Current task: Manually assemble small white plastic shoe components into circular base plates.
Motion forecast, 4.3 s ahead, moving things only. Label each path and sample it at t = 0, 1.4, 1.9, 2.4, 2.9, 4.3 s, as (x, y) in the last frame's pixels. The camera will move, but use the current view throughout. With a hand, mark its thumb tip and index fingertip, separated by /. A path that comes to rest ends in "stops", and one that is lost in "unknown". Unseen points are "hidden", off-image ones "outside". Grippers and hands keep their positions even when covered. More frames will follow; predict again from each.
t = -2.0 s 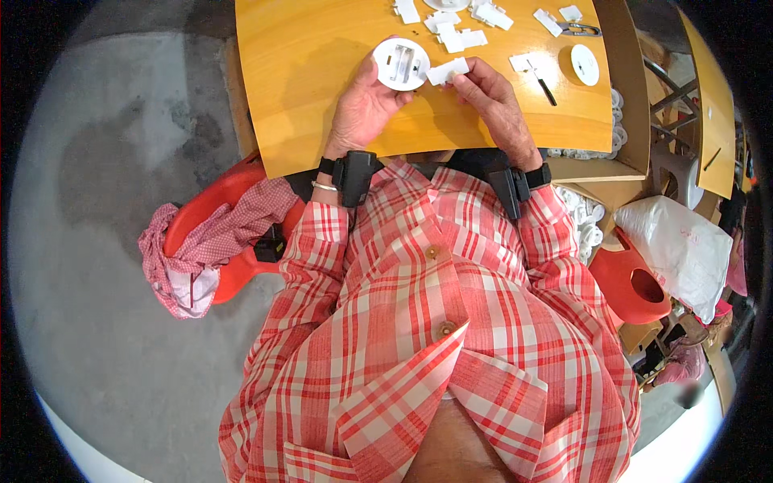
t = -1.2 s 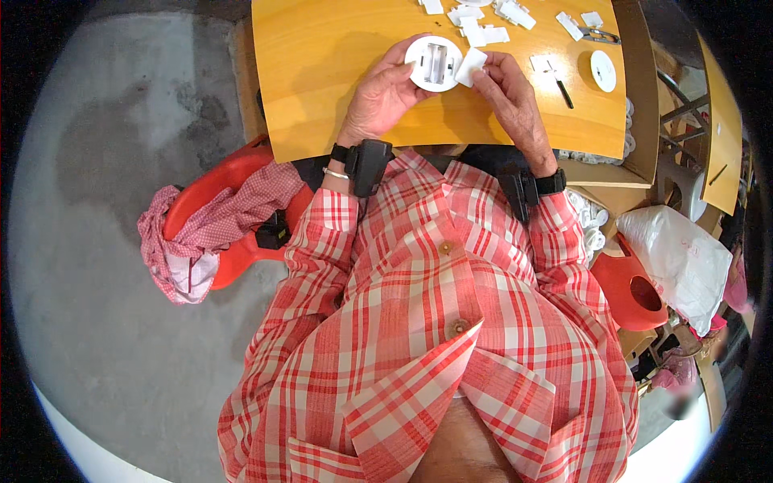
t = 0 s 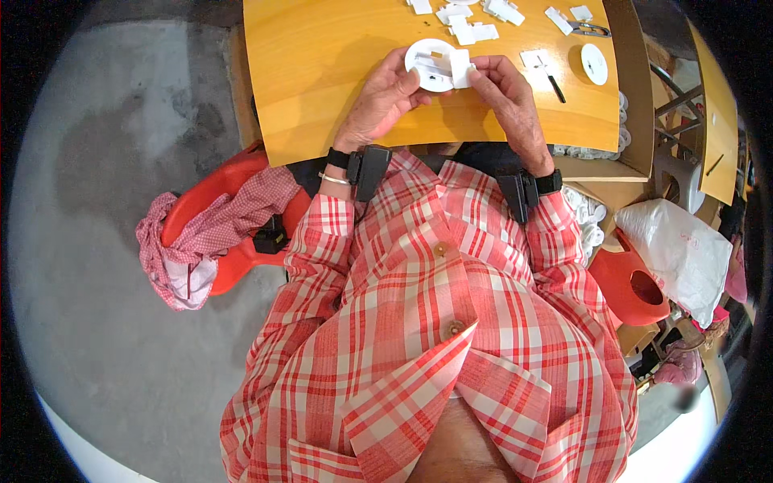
round white plastic base plate: (431, 65) (435, 70) (437, 74) (432, 74) (430, 81) (435, 81)
small white rectangular plastic cover: (460, 69) (434, 66) (437, 71) (432, 72) (431, 78) (435, 78)
left hand: (417, 73)/(426, 52) (408, 65)/(430, 46) (414, 69)/(433, 50) (428, 76)/(424, 53) stops
right hand: (475, 72)/(469, 65) (455, 69)/(462, 64) (455, 73)/(458, 66) (453, 76)/(469, 60) (440, 91)/(448, 71) (446, 88)/(449, 68)

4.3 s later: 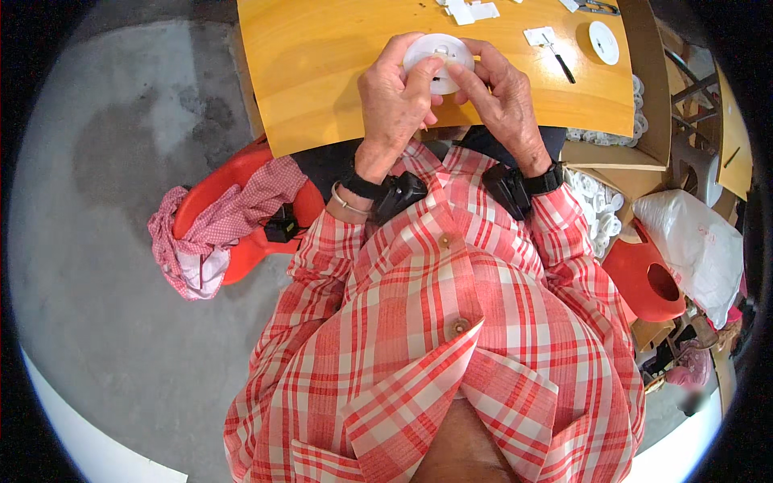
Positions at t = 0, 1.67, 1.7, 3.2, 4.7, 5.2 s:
small black-handled screwdriver: (560, 60) (560, 60) (560, 60) (514, 76) (474, 76) (474, 78)
left hand: (436, 60)/(425, 42) (448, 81)/(439, 60) (449, 82)/(440, 60) (428, 72)/(421, 52) (433, 73)/(426, 51) (434, 75)/(429, 53)
right hand: (450, 71)/(453, 49) (465, 83)/(466, 64) (464, 83)/(467, 65) (513, 86)/(519, 72) (479, 90)/(486, 76) (477, 93)/(481, 78)

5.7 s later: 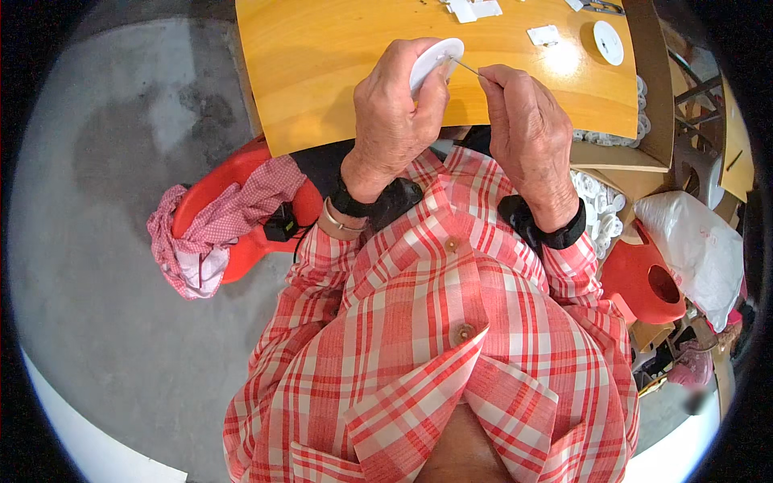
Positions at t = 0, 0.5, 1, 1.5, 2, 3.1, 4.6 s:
round white plastic base plate: (435, 64) (433, 64) (435, 62) (440, 59) (411, 52) (499, 80) hidden
small white rectangular plastic cover: (436, 63) (434, 63) (435, 62) (423, 56) (413, 51) (500, 77) hidden
small black-handled screwdriver: (486, 78) (483, 81) (478, 79) (479, 78) (522, 78) (564, 59) (564, 59)
left hand: (439, 74)/(435, 50) (436, 68)/(428, 47) (442, 73)/(436, 50) (444, 69)/(444, 49) (416, 54)/(405, 34) (501, 92)/(498, 63) outside
right hand: (488, 93)/(493, 79) (486, 99)/(487, 80) (483, 103)/(484, 86) (480, 78)/(488, 82) (518, 81)/(521, 84) (521, 87)/(519, 69) (567, 244)/(564, 245)

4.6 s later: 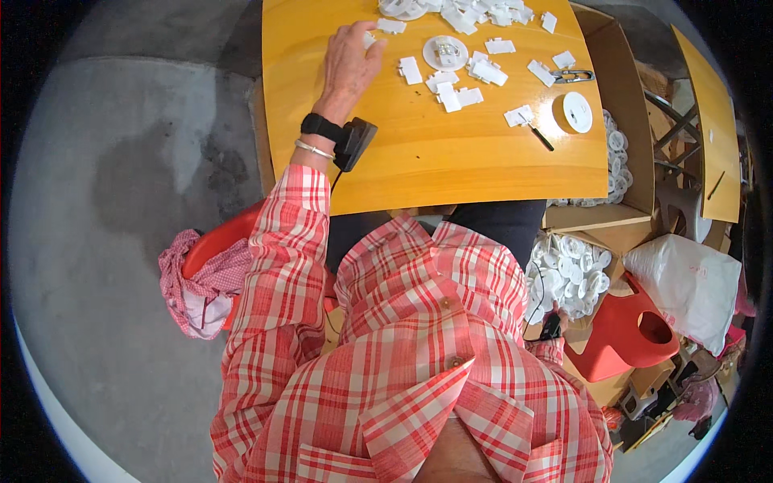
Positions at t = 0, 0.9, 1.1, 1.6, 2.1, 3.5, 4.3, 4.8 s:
round white plastic base plate: (446, 52) (379, 68) (397, 101) (405, 118) (405, 121) (426, 137) (423, 125) (425, 127)
small white rectangular plastic cover: (411, 70) (411, 70) (411, 70) (411, 70) (411, 70) (411, 70) (440, 90) (461, 107)
left hand: (379, 45)/(368, 28) (347, 70)/(384, 59) (361, 100)/(396, 94) (370, 112)/(406, 106) (371, 111)/(405, 106) (387, 113)/(431, 118) (381, 108)/(426, 107) (386, 115)/(423, 106)
right hand: (560, 304)/(556, 306) (589, 222)/(588, 215) (588, 192)/(585, 188) (512, 158)/(510, 155) (455, 158)/(458, 152) (450, 110)/(450, 105) (436, 67)/(437, 56) (473, 103)/(475, 101)

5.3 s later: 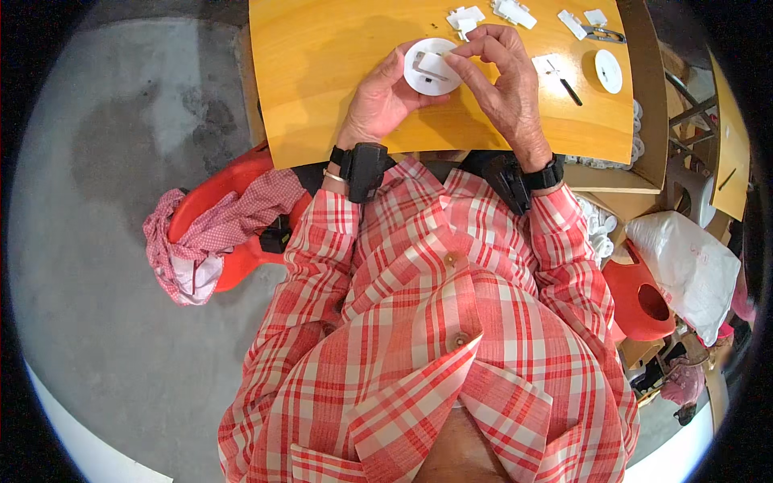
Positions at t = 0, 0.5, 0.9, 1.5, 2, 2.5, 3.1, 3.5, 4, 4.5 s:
round white plastic base plate: (432, 66) (432, 67) (431, 67) (436, 67) (438, 68) (441, 70) (449, 78) (454, 89) (442, 91) (441, 92)
small white rectangular plastic cover: (434, 64) (431, 65) (429, 65) (435, 65) (435, 65) (440, 67) (451, 77) (456, 86) (444, 88) (444, 89)
left hand: (391, 52)/(428, 44) (392, 50)/(429, 44) (392, 51)/(429, 45) (395, 46)/(438, 45) (396, 46)/(440, 44) (407, 51)/(440, 47) (441, 75)/(447, 63) (447, 87)/(448, 68) (446, 81)/(441, 65) (441, 79)/(440, 70)
right hand: (455, 61)/(461, 51) (448, 62)/(455, 52) (445, 61)/(451, 51) (451, 60)/(456, 52) (451, 63)/(456, 55) (445, 67)/(463, 47) (461, 83)/(468, 67) (465, 91)/(466, 76) (451, 110)/(454, 68) (450, 113)/(454, 73)

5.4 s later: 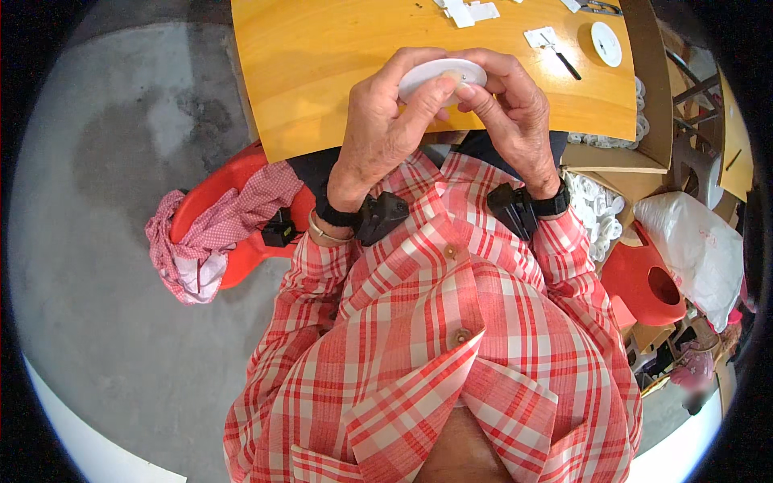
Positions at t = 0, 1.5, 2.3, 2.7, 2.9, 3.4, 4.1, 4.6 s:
small black-handled screwdriver: (564, 59) (503, 105) (493, 93) (491, 94) (487, 95) (480, 97) (552, 82) (558, 54)
round white plastic base plate: (442, 80) (440, 79) (438, 77) (437, 78) (439, 76) (440, 76) (404, 73) (418, 92)
small white rectangular plastic cover: (443, 77) (441, 77) (439, 76) (438, 77) (440, 75) (425, 73) (407, 72) (420, 90)
left hand: (446, 80)/(443, 59) (443, 81)/(437, 60) (436, 84)/(439, 62) (438, 85)/(439, 62) (439, 86)/(440, 63) (440, 85)/(445, 61) (407, 62)/(409, 57) (415, 69)/(424, 79)
right hand: (462, 88)/(458, 60) (502, 112)/(508, 97) (492, 108)/(495, 92) (492, 110)/(494, 90) (487, 116)/(488, 92) (481, 111)/(490, 101) (540, 75)/(543, 74) (549, 52)/(555, 49)

